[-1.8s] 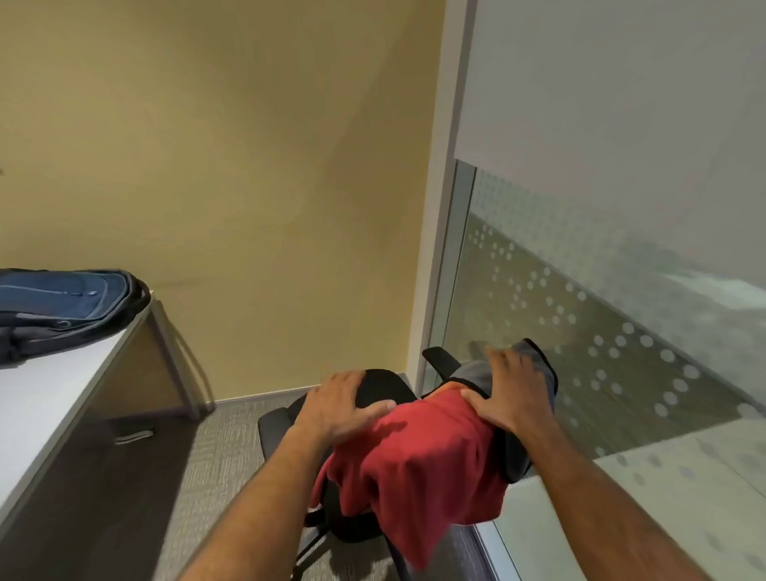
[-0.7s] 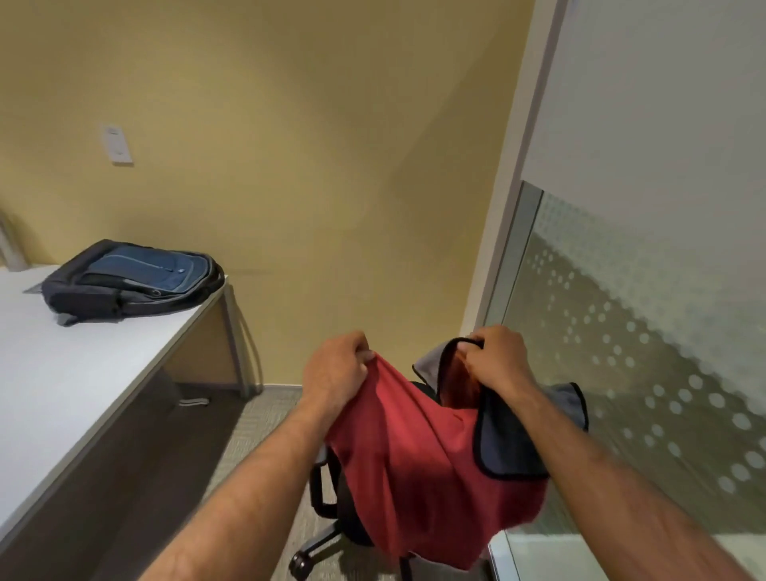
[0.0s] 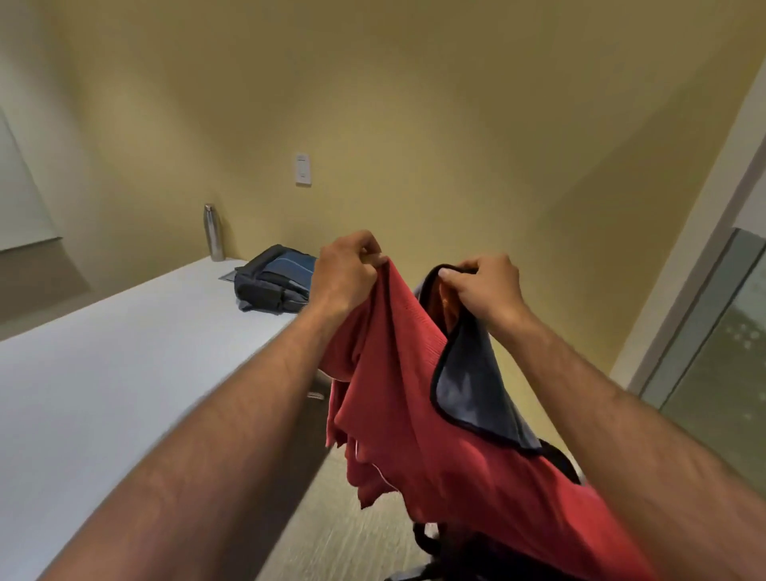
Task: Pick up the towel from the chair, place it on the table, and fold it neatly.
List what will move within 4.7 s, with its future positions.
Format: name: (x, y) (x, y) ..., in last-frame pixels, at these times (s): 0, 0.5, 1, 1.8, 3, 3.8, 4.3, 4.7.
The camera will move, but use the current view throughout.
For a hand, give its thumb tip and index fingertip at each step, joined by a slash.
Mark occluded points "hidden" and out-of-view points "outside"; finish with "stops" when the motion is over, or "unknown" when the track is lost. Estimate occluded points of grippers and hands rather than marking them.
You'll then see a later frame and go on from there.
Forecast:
gray and orange towel: (469, 365) (295, 276) (180, 244) (137, 225) (97, 303) (108, 328) (109, 324) (111, 300)
red T-shirt: (413, 425) (235, 326) (117, 295) (104, 272) (41, 330) (77, 329) stops
left hand: (379, 256)/(379, 256) (224, 171)/(224, 173) (91, 171)/(90, 173) (35, 176)/(37, 179) (37, 315)/(31, 316) (77, 349)/(66, 358) (67, 344)/(67, 353) (75, 320)/(60, 309)
right hand: (441, 271)/(445, 284) (290, 194)/(295, 200) (178, 184)/(184, 189) (118, 174)/(123, 180) (94, 285)/(98, 284) (161, 323)/(168, 321) (157, 321)/(165, 321) (165, 291)/(155, 287)

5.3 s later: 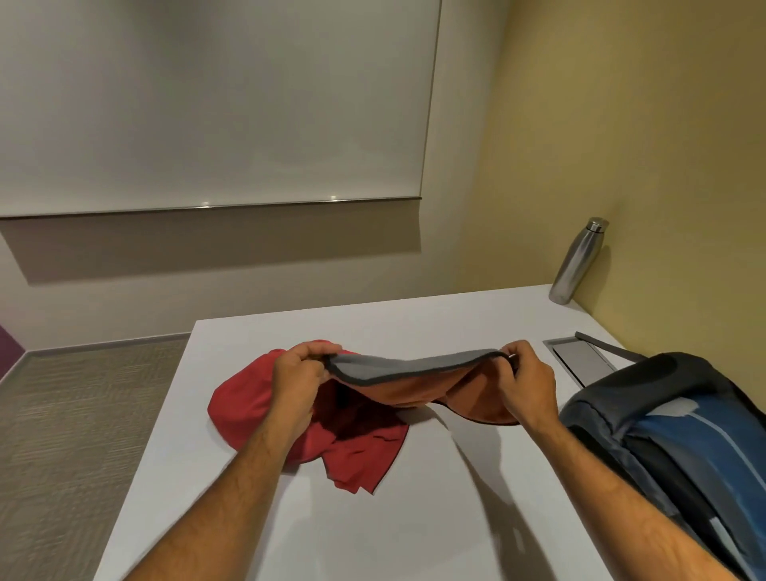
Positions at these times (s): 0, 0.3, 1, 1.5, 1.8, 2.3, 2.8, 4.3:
gray and orange towel: (419, 380) (444, 380) (482, 337) (466, 488) (461, 550) outside outside (461, 529)
left hand: (326, 374)/(338, 348) (356, 332)/(356, 323) (376, 293)/(382, 284) (373, 503)/(369, 506) outside outside outside outside/(400, 521)
right hand: (503, 354)/(502, 351) (503, 340)/(512, 338) (617, 311)/(602, 292) (608, 532)/(601, 526) outside outside outside (522, 553)/(525, 509)

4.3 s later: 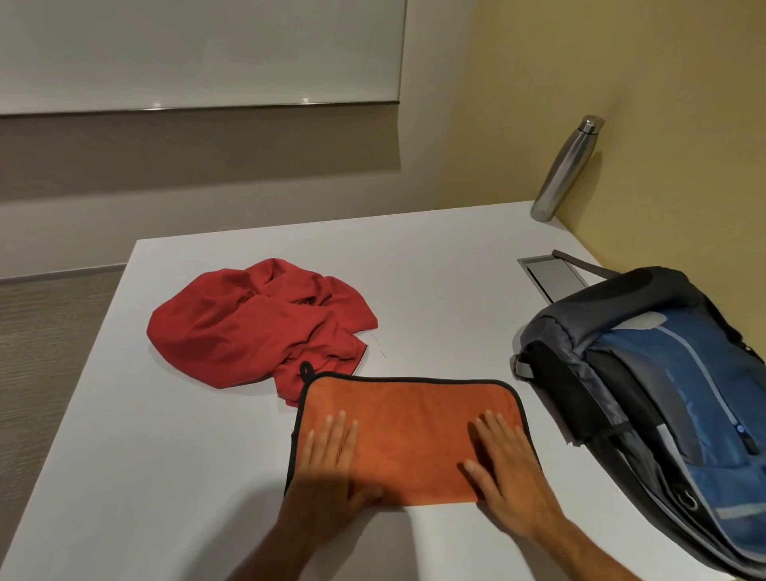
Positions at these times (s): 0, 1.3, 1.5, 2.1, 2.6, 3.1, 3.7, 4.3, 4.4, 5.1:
gray and orange towel: (410, 440) (387, 434) (392, 432) (458, 461) (484, 466) (414, 466) (410, 456) (401, 457) (401, 457) (403, 465)
left hand: (382, 490)/(350, 434) (494, 434)/(540, 421) (507, 449)/(556, 448) (515, 397)/(524, 393) (544, 384)/(555, 382) (448, 394)/(453, 386) (360, 413)/(379, 395) (398, 476)/(380, 425) (398, 491)/(374, 438) (369, 444)/(344, 440)
right hand: (467, 460)/(476, 420) (529, 487)/(538, 472) (529, 484)/(542, 466) (558, 501)/(566, 483) (596, 496)/(603, 488) (460, 503)/(451, 487) (369, 506)/(362, 496) (401, 478)/(430, 432) (403, 488)/(433, 440) (446, 458)/(458, 459)

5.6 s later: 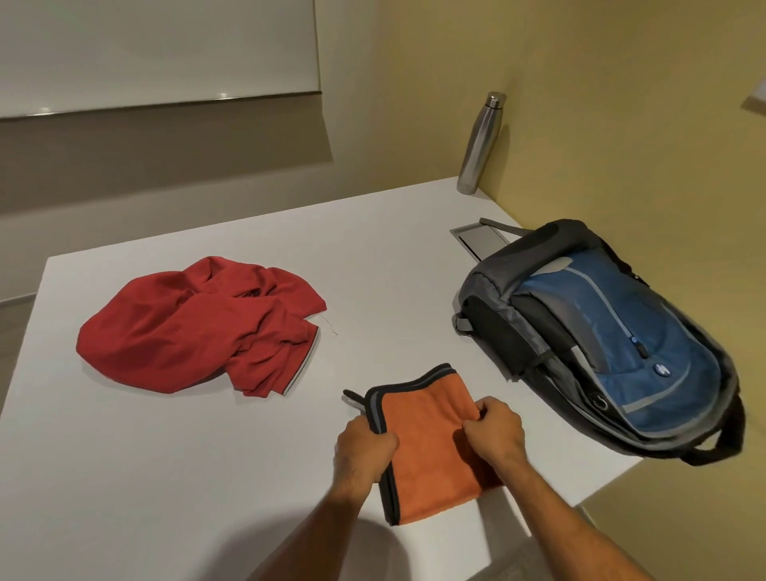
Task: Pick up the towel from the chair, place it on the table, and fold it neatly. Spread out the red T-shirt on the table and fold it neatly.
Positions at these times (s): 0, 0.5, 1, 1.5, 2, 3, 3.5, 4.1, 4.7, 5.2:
gray and orange towel: (429, 443) (531, 465) (533, 465) (535, 463) (562, 453) stops
red T-shirt: (203, 326) (203, 326) (203, 326) (203, 326) (203, 326) (203, 326) (211, 335) (225, 337) (254, 357) (254, 365)
left hand: (390, 443)/(391, 433) (519, 479)/(501, 471) (542, 521)/(502, 455) (553, 518)/(503, 458) (429, 445)/(415, 402) (294, 355)/(289, 340) (305, 377)/(302, 360) (228, 390)/(225, 401) (61, 517)/(69, 489) (109, 538)/(103, 507)
right hand: (471, 426)/(469, 418) (576, 443)/(573, 431) (531, 473)/(547, 426) (541, 467)/(552, 417) (490, 435)/(494, 412) (339, 332)/(335, 314) (319, 321)/(316, 315) (391, 334)/(381, 323) (440, 342)/(437, 343) (426, 383)/(419, 370)

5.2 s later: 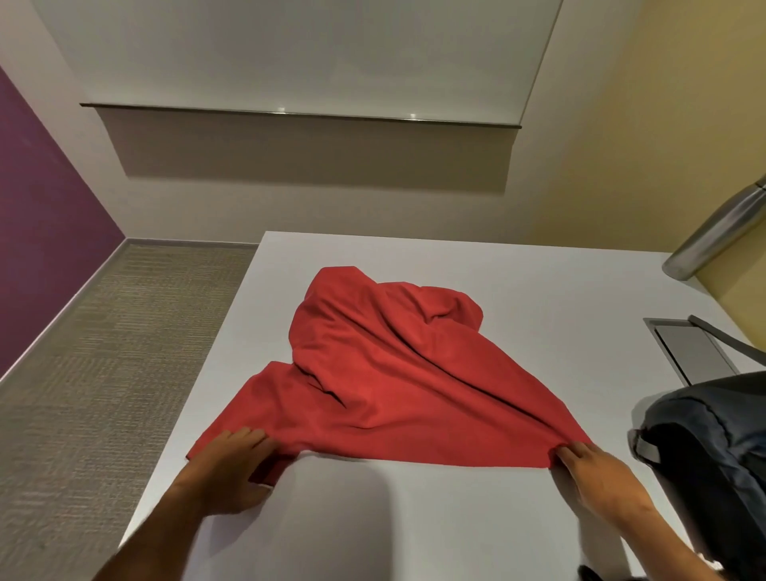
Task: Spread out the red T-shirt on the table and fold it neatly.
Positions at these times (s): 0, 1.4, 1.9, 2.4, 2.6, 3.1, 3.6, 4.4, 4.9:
red T-shirt: (385, 381) (395, 402) (395, 402) (393, 396) (399, 393) (408, 428) (408, 430) (404, 406) (402, 386)
left hand: (257, 505)/(258, 473) (314, 322)/(308, 318) (335, 284)/(329, 269) (334, 302)/(327, 297) (322, 284)/(315, 279) (333, 401)/(337, 375) (313, 381)/(312, 367) (229, 300)/(236, 304) (244, 278)/(247, 272)
right hand: (577, 499)/(574, 480) (507, 339)/(513, 324) (467, 313)/(478, 291) (476, 321)/(475, 313) (499, 307)/(505, 301) (511, 428)/(533, 422) (529, 438)/(516, 417) (598, 317)/(582, 315) (576, 308)/(585, 307)

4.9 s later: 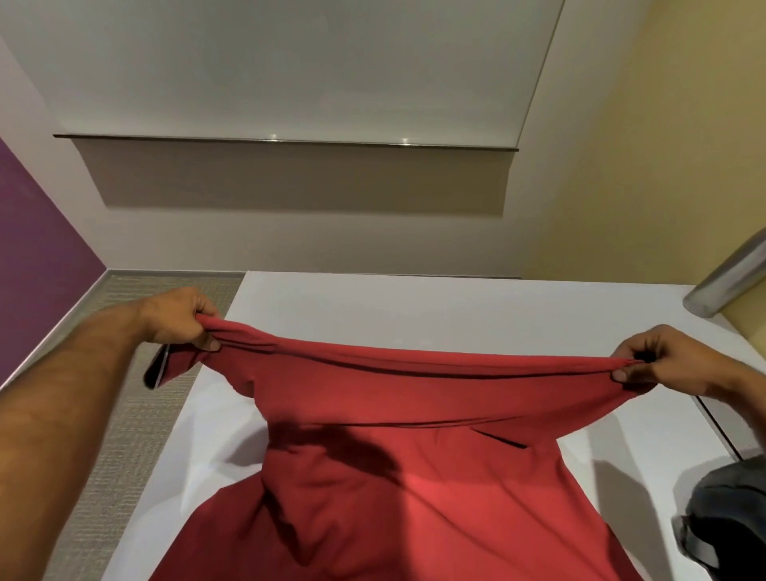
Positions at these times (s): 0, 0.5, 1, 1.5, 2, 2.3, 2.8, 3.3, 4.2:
red T-shirt: (401, 461) (425, 430) (425, 442) (413, 449) (387, 441) (365, 435) (365, 429) (411, 440) (458, 444)
left hand: (209, 349)/(211, 343) (301, 312)/(272, 295) (268, 439)/(276, 444) (226, 452)/(214, 466) (234, 450)/(212, 466) (232, 456)/(212, 461) (230, 458)/(213, 456) (335, 524)/(332, 486) (382, 511)/(383, 470)
right hand: (611, 386)/(617, 377) (572, 331)/(596, 307) (527, 453)/(551, 425) (539, 460)/(568, 431) (411, 369)/(414, 364) (289, 359)/(285, 354) (277, 374)/(271, 371) (410, 391)/(398, 378) (405, 402)/(385, 393)

